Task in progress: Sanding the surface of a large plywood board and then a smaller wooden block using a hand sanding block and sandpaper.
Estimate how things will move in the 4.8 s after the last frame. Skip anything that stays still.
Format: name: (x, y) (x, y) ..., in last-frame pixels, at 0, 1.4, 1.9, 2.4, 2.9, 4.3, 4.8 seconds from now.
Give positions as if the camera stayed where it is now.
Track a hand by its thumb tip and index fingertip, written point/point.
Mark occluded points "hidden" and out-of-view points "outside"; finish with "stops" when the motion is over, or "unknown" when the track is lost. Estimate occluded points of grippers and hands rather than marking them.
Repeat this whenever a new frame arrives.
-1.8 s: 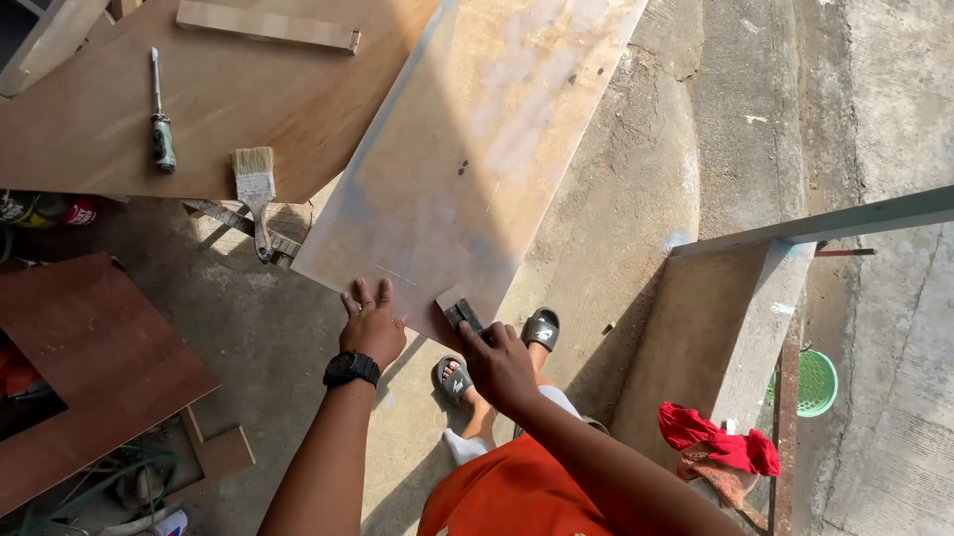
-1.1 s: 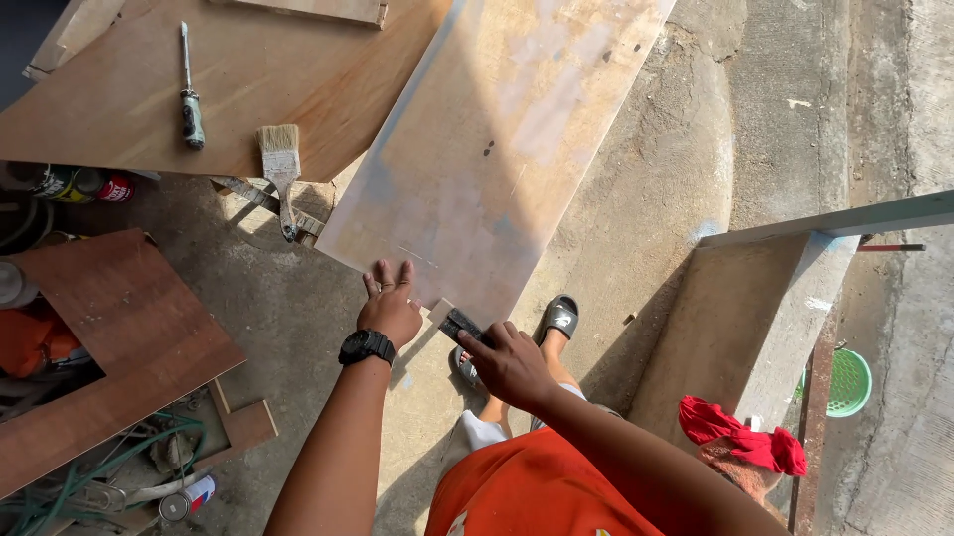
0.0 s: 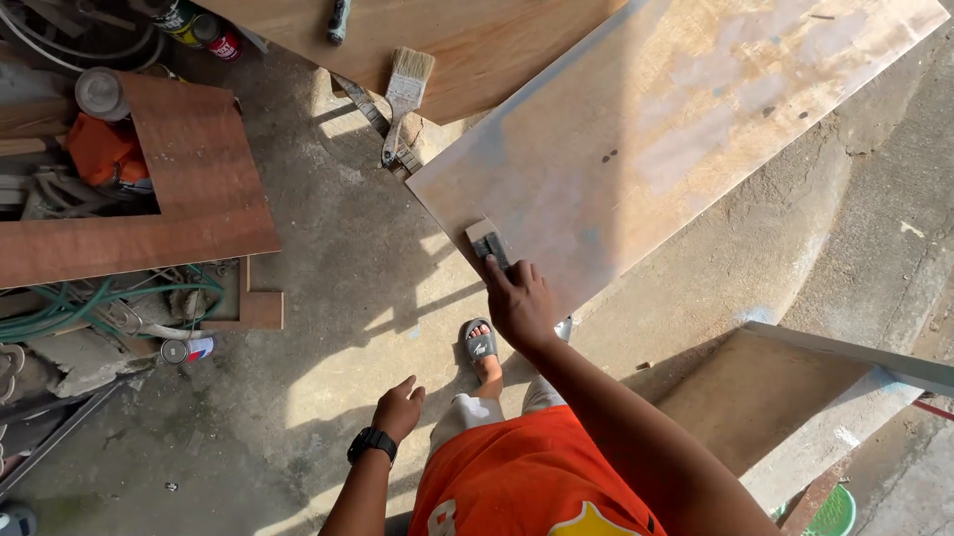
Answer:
wooden sanding block wrapped in dark sandpaper: (489, 247) (560, 206) (495, 201) (611, 111) (611, 101) (545, 66) (515, 83)
left hand: (422, 388)/(414, 378) (534, 325)/(479, 297) (537, 321)/(498, 294) (504, 319)/(480, 297) (497, 312)/(465, 275) (529, 316)/(482, 275) (524, 319)/(480, 273)
right hand: (492, 286)/(486, 259) (586, 236)/(569, 217) (513, 247)/(500, 212) (595, 152)/(608, 118) (608, 140)/(612, 108) (566, 101)/(555, 75) (550, 99)/(527, 87)

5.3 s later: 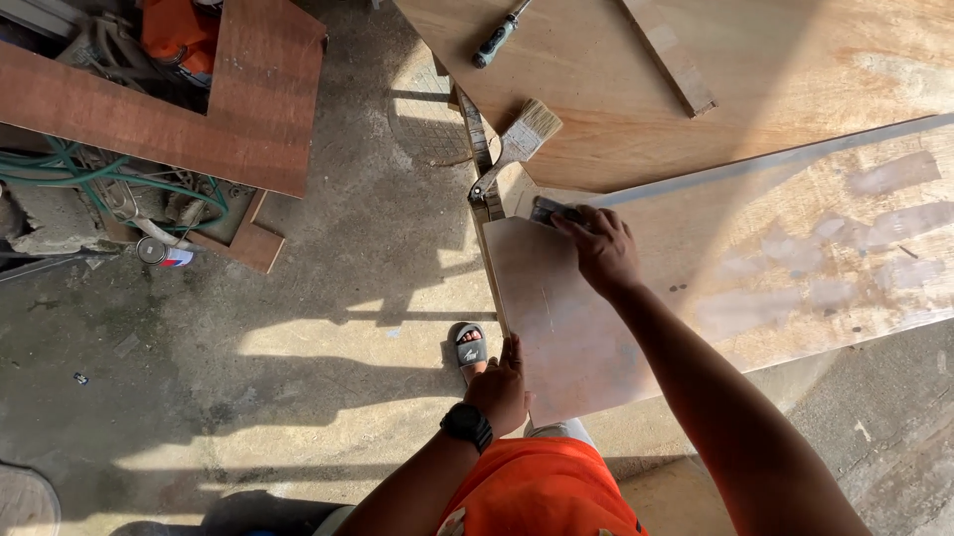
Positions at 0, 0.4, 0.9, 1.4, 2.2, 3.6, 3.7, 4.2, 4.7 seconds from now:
wooden sanding block wrapped in dark sandpaper: (547, 210) (532, 205) (678, 184) (669, 193) (543, 257) (531, 326) (557, 383) (526, 211) (526, 323)
left hand: (530, 400)/(515, 340) (526, 399)/(511, 340) (528, 397)/(510, 340) (479, 389)/(457, 342) (460, 399)/(442, 364) (377, 334)/(368, 318) (392, 323)/(383, 306) (422, 326)/(406, 330) (402, 321)/(396, 305)
right hand: (577, 234)/(556, 219) (536, 248)/(535, 219) (666, 223)/(677, 192) (662, 233)/(671, 203) (539, 298)/(545, 270) (528, 362)/(533, 337) (557, 428)/(557, 394) (513, 244)/(520, 216) (509, 356)/(522, 333)

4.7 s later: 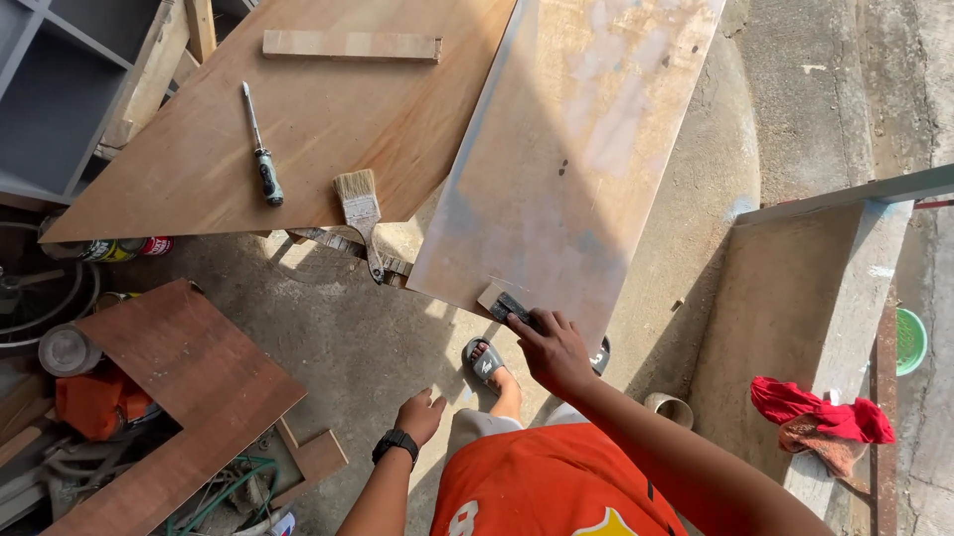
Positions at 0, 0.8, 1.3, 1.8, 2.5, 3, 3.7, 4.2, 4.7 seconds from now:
wooden sanding block wrapped in dark sandpaper: (505, 307) (505, 271) (500, 306) (465, 160) (430, 217) (430, 220) (472, 223) (508, 235) (505, 264)
left hand: (442, 396)/(429, 389) (466, 335)/(434, 295) (465, 337)/(434, 295) (453, 346)/(426, 311) (448, 412)/(426, 391) (447, 402)/(427, 385) (467, 398)/(450, 380) (464, 326)/(438, 285) (476, 338)/(443, 285)
right hand: (522, 338)/(510, 316) (521, 305)/(510, 283) (524, 340)/(508, 318) (473, 198)/(468, 171) (438, 256)/(434, 230) (437, 261)/(431, 233) (490, 262)/(475, 233) (524, 270)/(515, 246) (516, 309)/(506, 277)

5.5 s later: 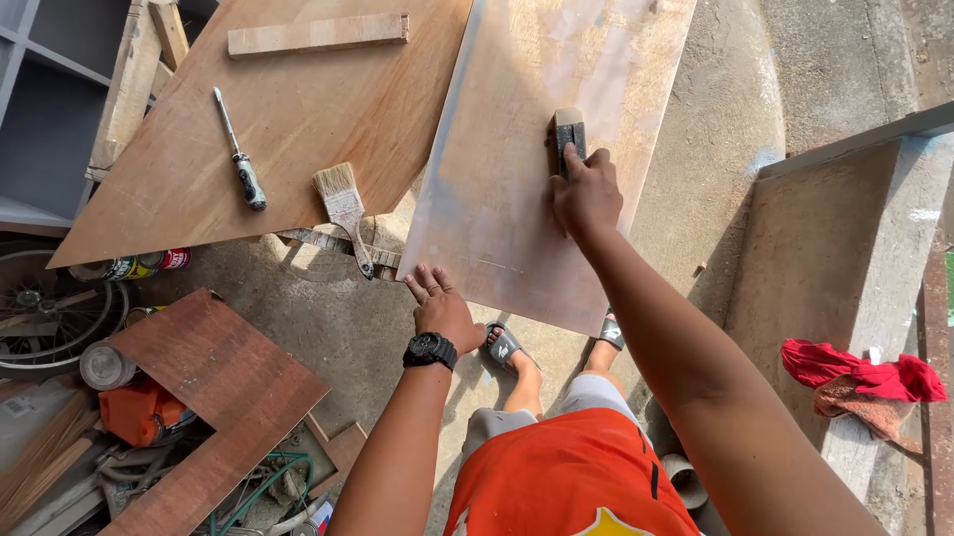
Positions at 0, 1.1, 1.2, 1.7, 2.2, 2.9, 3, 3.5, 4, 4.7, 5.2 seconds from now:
wooden sanding block wrapped in dark sandpaper: (569, 137) (571, 144) (548, 199) (558, 166) (568, 169) (555, 267) (556, 271) (562, 277) (582, 285) (630, 183) (623, 203)
left hand: (481, 329)/(435, 270) (482, 326)/(438, 270) (483, 323)/(437, 269) (489, 330)/(439, 273) (501, 331)/(438, 270) (509, 307)/(436, 272) stops
right hand: (557, 182)/(569, 150) (564, 184)/(570, 153) (545, 241)/(549, 208) (550, 210)/(556, 178) (554, 211)/(564, 182) (551, 299)/(558, 269) (553, 308)/(555, 282) (556, 318)/(562, 293) (570, 324)/(579, 296) (615, 218)/(626, 196) (610, 238)/(621, 213)

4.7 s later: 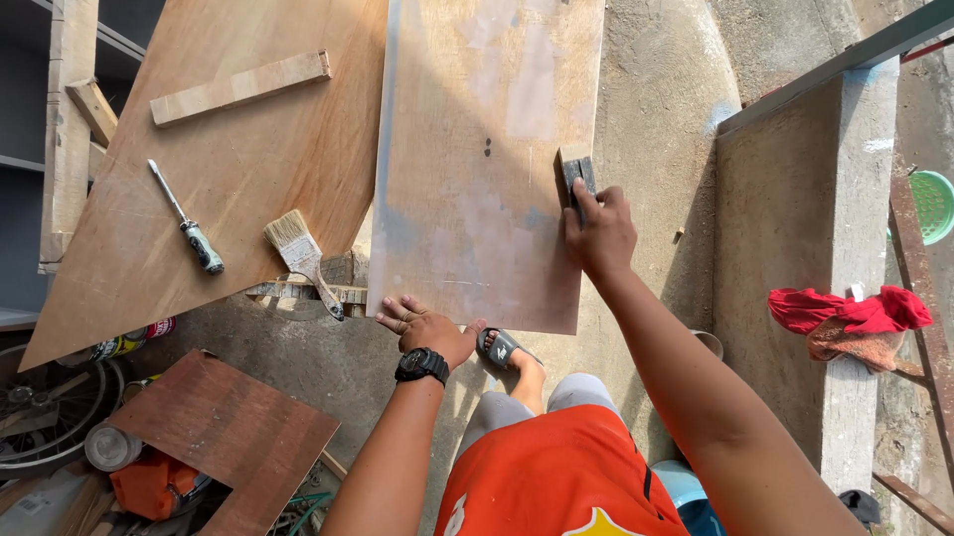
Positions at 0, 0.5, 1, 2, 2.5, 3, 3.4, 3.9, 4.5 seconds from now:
wooden sanding block wrapped in dark sandpaper: (578, 174) (575, 195) (517, 220) (513, 271) (563, 32) (509, 172) (506, 132) (528, 2) outside
left hand: (482, 319)/(408, 299) (484, 317)/(410, 298) (485, 320)/(408, 298) (471, 341)/(407, 295) (523, 318)/(449, 320) (546, 307)/(482, 319) (549, 309)/(476, 322) (553, 304)/(470, 317) (555, 298)/(470, 311)
right hand: (571, 212)/(577, 188) (569, 232)/(575, 206) (522, 255)/(519, 229) (532, 309)/(519, 282) (571, 70)/(563, 39) (549, 199)/(518, 178) (527, 167)/(511, 138) (533, 49)/(527, 9) (576, 30)/(565, 0)

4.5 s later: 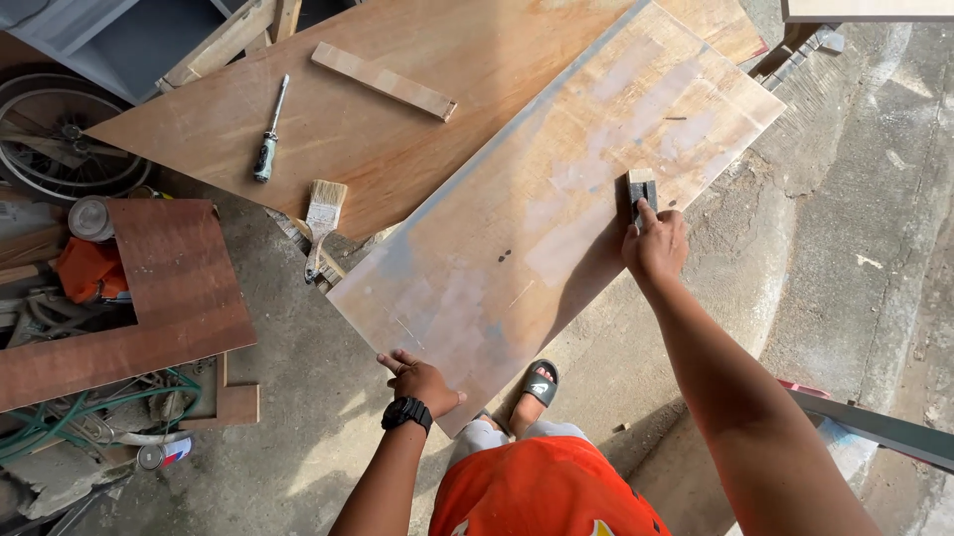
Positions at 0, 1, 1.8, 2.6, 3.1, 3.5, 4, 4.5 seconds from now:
wooden sanding block wrapped in dark sandpaper: (642, 195) (709, 115) (710, 99) (588, 153) (624, 117) (507, 252) (517, 235) (630, 128)
left hand: (463, 399)/(397, 355) (515, 322)/(435, 342) (528, 312)/(439, 337) (528, 301)/(462, 334) (524, 314)/(442, 337) (527, 310)/(439, 335) (520, 317)/(435, 338) (523, 318)/(438, 339)
right hand: (633, 230)/(641, 205) (712, 149)/(711, 122) (716, 134)/(704, 114) (623, 175)/(604, 164) (659, 136)/(641, 125) (546, 249)/(527, 254) (554, 247)/(532, 241) (642, 162)/(634, 139)

